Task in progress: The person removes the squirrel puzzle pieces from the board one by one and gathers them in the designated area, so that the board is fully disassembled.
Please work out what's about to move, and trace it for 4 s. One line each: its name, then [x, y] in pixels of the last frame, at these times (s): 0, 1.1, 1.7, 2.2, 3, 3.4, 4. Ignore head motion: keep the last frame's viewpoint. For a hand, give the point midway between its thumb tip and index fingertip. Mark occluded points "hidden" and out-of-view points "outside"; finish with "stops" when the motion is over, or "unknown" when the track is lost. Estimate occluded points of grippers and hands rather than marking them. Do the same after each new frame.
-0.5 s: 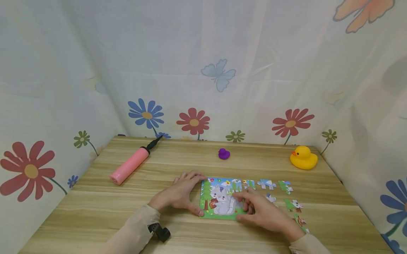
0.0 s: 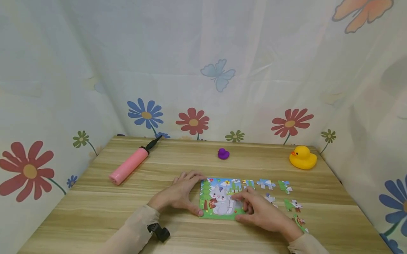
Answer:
green and white squirrel puzzle piece: [237, 210] [236, 202] [254, 193] [258, 213] [256, 221] stops
right hand: [228, 205] [232, 200] [247, 191] [251, 211] [250, 218] [249, 218] [250, 212]

